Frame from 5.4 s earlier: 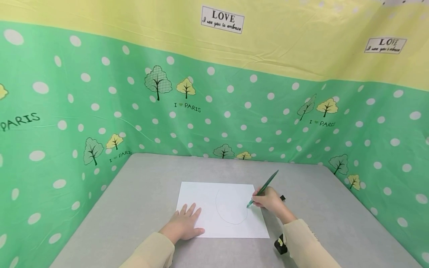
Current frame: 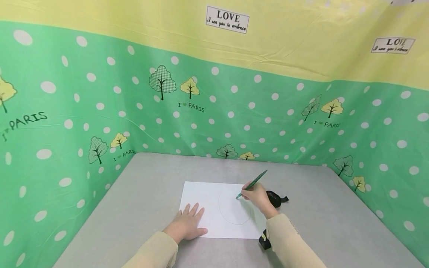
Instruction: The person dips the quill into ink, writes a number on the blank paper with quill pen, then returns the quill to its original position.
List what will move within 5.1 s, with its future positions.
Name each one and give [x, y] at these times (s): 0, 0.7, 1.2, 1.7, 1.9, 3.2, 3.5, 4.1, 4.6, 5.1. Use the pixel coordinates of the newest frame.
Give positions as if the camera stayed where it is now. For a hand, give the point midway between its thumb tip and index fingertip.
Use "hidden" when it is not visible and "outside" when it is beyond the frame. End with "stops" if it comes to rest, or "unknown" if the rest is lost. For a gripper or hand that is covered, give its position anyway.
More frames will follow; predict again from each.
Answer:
green feather quill pen: [252, 184] [250, 184] [248, 185] [246, 185] [245, 186] [243, 188] [242, 188] [241, 189] [240, 190] [238, 191]
right hand: [241, 193] [239, 194] [236, 194] [234, 195] [233, 195] [231, 197] [231, 198] [229, 199] [228, 200] [227, 202]

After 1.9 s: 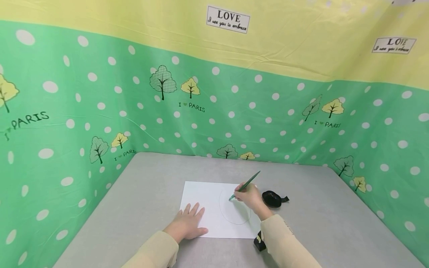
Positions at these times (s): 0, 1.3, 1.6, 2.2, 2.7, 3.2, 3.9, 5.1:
green feather quill pen: [245, 186] [243, 188] [243, 188] [241, 189] [240, 190] [239, 191] [238, 192] [259, 177]
right hand: [234, 195] [232, 197] [231, 197] [230, 199] [229, 200] [227, 201] [225, 203] [240, 182]

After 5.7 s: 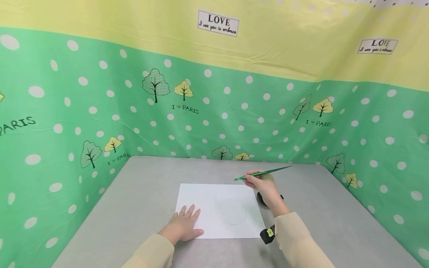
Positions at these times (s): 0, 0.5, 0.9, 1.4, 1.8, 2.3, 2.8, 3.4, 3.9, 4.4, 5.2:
green feather quill pen: [262, 173] [267, 172] [273, 171] [281, 172] [287, 174] [294, 176] [303, 181] [308, 184] [310, 189] [311, 190] [304, 192]
right hand: [244, 177] [249, 176] [255, 173] [261, 174] [268, 175] [274, 177] [283, 180] [288, 184] [292, 188] [292, 190] [287, 189]

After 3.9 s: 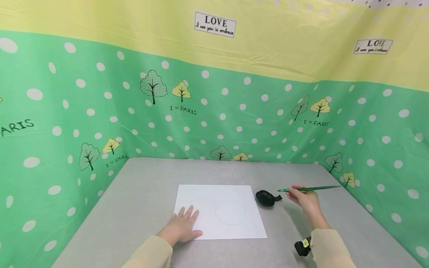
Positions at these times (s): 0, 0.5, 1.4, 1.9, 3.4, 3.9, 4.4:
green feather quill pen: [308, 189] [309, 189] [302, 191] [287, 197] [279, 223] [284, 222] [285, 222]
right hand: [290, 188] [291, 190] [286, 189] [287, 184] [274, 212] [280, 210] [280, 211]

